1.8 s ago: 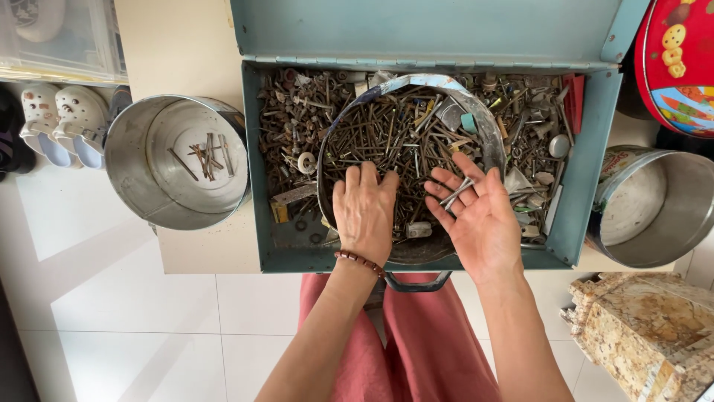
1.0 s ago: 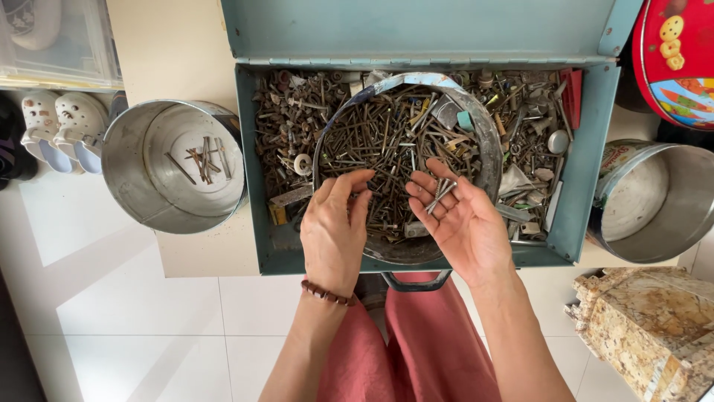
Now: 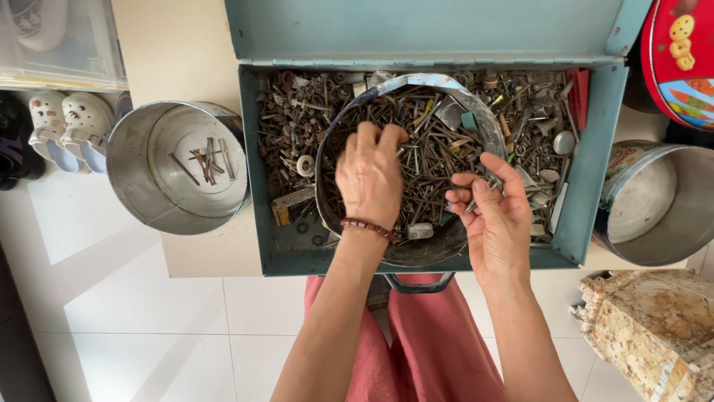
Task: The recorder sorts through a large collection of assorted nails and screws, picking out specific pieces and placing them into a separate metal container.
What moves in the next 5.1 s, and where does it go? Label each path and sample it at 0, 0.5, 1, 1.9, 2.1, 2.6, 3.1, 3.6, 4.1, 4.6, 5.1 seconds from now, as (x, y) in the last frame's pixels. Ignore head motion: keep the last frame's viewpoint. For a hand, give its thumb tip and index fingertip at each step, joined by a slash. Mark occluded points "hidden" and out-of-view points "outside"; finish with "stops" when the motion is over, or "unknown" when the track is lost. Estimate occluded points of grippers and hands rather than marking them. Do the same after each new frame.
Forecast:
bunch of silver nails: (480, 197) (484, 198) (488, 212) (607, 232) (655, 234) (635, 195) (623, 191) hidden hidden hidden hidden
left hand: (384, 146)/(395, 137) (409, 166)/(396, 165) (419, 160)/(404, 158) (596, 246)/(605, 233) (655, 265)/(661, 242) (659, 250)/(666, 232) (649, 245)/(658, 232) (600, 219)/(616, 208) (435, 165)/(419, 159) (416, 202)/(417, 192) (409, 159)/(392, 144)
right hand: (479, 183)/(484, 160) (484, 185)/(483, 163) (487, 195)/(485, 176) (639, 226)/(620, 198) (686, 227)/(663, 205) (629, 195)/(634, 185) (621, 198)/(631, 187) (675, 209)/(677, 199) (502, 184)/(499, 167) (468, 170)/(465, 154) (459, 158)/(454, 129)

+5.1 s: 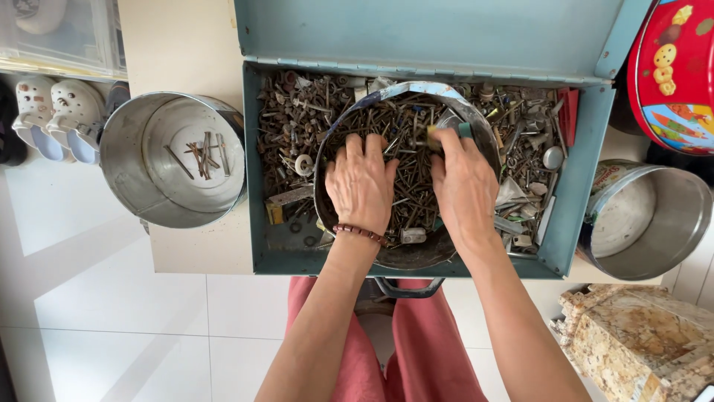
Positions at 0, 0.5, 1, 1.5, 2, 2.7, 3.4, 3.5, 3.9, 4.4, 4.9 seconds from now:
small flat yellow piece: (433, 136) (434, 162) hidden hidden hidden (428, 152) stops
left hand: (393, 161)/(378, 145) (392, 151)/(381, 146) (379, 169)/(379, 168) (372, 183)/(373, 171) (365, 168)/(377, 151) (378, 158)/(384, 145) (385, 159)/(377, 150) (385, 162)/(374, 156) (403, 183)/(401, 171) (378, 151)/(379, 148) (379, 144)/(383, 135)
right hand: (440, 161)/(436, 134) (436, 176)/(437, 161) (417, 174)/(402, 146) (433, 122)/(444, 109) (434, 119)/(440, 113) (447, 178)/(436, 159) (445, 175)/(440, 161) (446, 174)/(440, 163) (437, 168)/(426, 161) (432, 182)/(423, 167) (438, 180)/(433, 170)

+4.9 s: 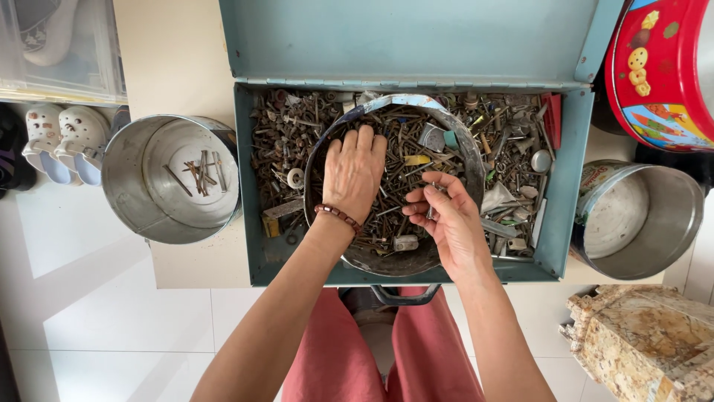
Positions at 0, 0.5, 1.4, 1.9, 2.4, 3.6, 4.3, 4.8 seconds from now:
small bunch of grey nails: (432, 202) (426, 198) (416, 193) (433, 205) (433, 203) (428, 193) (431, 189) (499, 203)
left hand: (371, 155)/(375, 146) (370, 160)/(364, 161) (394, 191)/(376, 172) (375, 143)/(378, 136) (380, 132)/(378, 135) (394, 179)/(398, 176) (408, 206)/(395, 196) (431, 200)/(430, 186)
right hand: (429, 188)/(424, 178) (429, 180)/(423, 173) (429, 174)/(416, 163) (434, 191)/(432, 182) (432, 190)/(430, 181) (438, 177)/(430, 163) (456, 175)/(433, 162) (523, 194)/(497, 165)

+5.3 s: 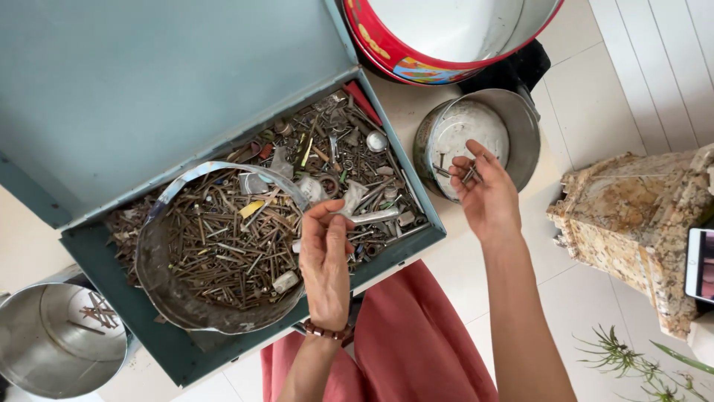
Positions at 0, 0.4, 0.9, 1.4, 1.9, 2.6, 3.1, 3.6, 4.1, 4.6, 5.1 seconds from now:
small bunch of grey nails: (469, 172) (454, 157) (443, 149) hidden hidden hidden hidden hidden hidden hidden hidden
left hand: (338, 220)/(341, 206) (377, 208)/(380, 197) (362, 204)/(367, 195) (302, 231)/(308, 220) (197, 270)/(201, 258) (176, 268)/(180, 256) (183, 275)/(173, 261) (201, 284)/(190, 259) (199, 281)/(192, 257) (199, 278)/(188, 248) (199, 234)/(183, 234)
right hand: (481, 155)/(470, 143) (445, 160)/(442, 150) (443, 155)/(438, 142) (443, 155)/(441, 142) (267, 235)/(258, 222) (211, 263)/(210, 251) (216, 256)/(216, 240) (229, 234)/(233, 222) (226, 255)/(226, 247) (276, 215)/(274, 223) (267, 222)/(261, 218)

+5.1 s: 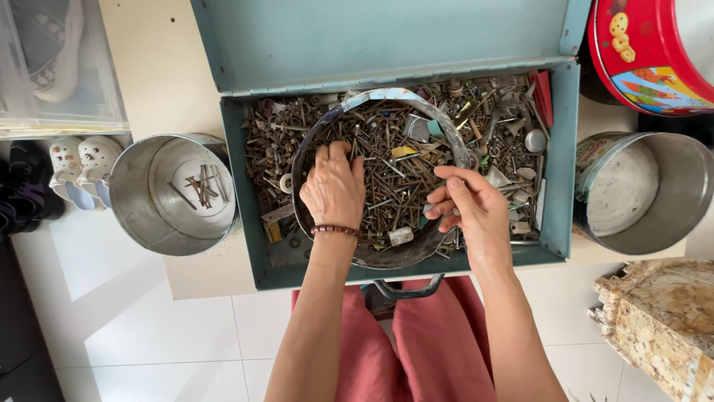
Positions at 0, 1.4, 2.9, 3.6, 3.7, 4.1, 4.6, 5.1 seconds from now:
left hand: (358, 159)/(343, 152) (353, 207)/(344, 189) (378, 227)/(369, 218) (356, 218)/(348, 205) (356, 219)/(348, 206) (369, 221)/(361, 213) (342, 191)/(331, 181) (351, 224)/(352, 220)
right hand: (452, 179)/(439, 172) (440, 188)/(424, 184) (453, 202)/(425, 167) (470, 192)/(441, 169) (470, 191)/(441, 173) (469, 194)/(454, 193) (467, 191)/(439, 173) (462, 187)/(434, 169)

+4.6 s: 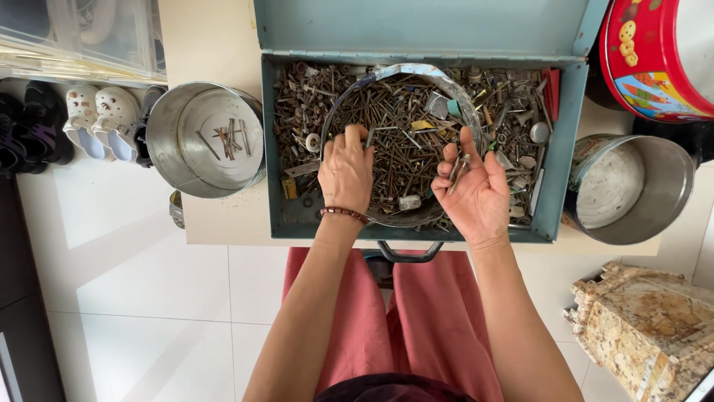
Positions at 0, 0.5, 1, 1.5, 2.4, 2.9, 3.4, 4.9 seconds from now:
small bunch of screws and nails: (457, 172) (457, 165) (455, 171) (449, 177) (433, 180) (436, 180) (420, 170) hidden
left hand: (371, 147)/(362, 136) (372, 183)/(373, 180) (375, 187)/(376, 186) (375, 182)/(371, 182) (408, 178)/(406, 169) (419, 180)/(410, 175) (399, 176)/(400, 173) (399, 133)/(390, 117)
right hand: (489, 152)/(466, 133) (486, 148)/(462, 129) (483, 152)/(459, 133) (447, 166)/(438, 147) (437, 172)/(431, 163) (433, 168)/(429, 157) (439, 155)/(421, 148) (481, 144)/(468, 133)

